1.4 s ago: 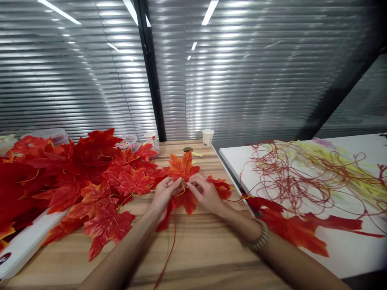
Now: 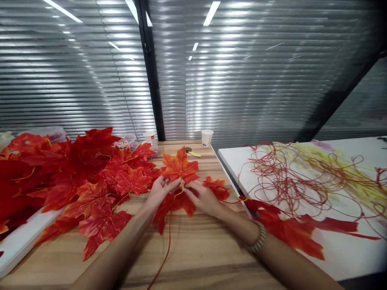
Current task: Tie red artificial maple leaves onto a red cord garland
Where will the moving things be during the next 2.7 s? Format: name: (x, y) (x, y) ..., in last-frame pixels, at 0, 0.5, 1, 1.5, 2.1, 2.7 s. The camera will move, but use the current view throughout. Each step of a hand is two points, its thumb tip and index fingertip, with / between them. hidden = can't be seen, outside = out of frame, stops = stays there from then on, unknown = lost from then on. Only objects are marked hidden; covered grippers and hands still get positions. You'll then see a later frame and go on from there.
orange-red maple leaf sprig: (180, 169) (180, 170) (181, 171) (184, 174) stops
left hand: (181, 180)/(172, 180) (182, 181)/(175, 178) (182, 182)/(178, 179) (187, 185)/(184, 179) (187, 186)/(186, 180) (188, 187)/(187, 181)

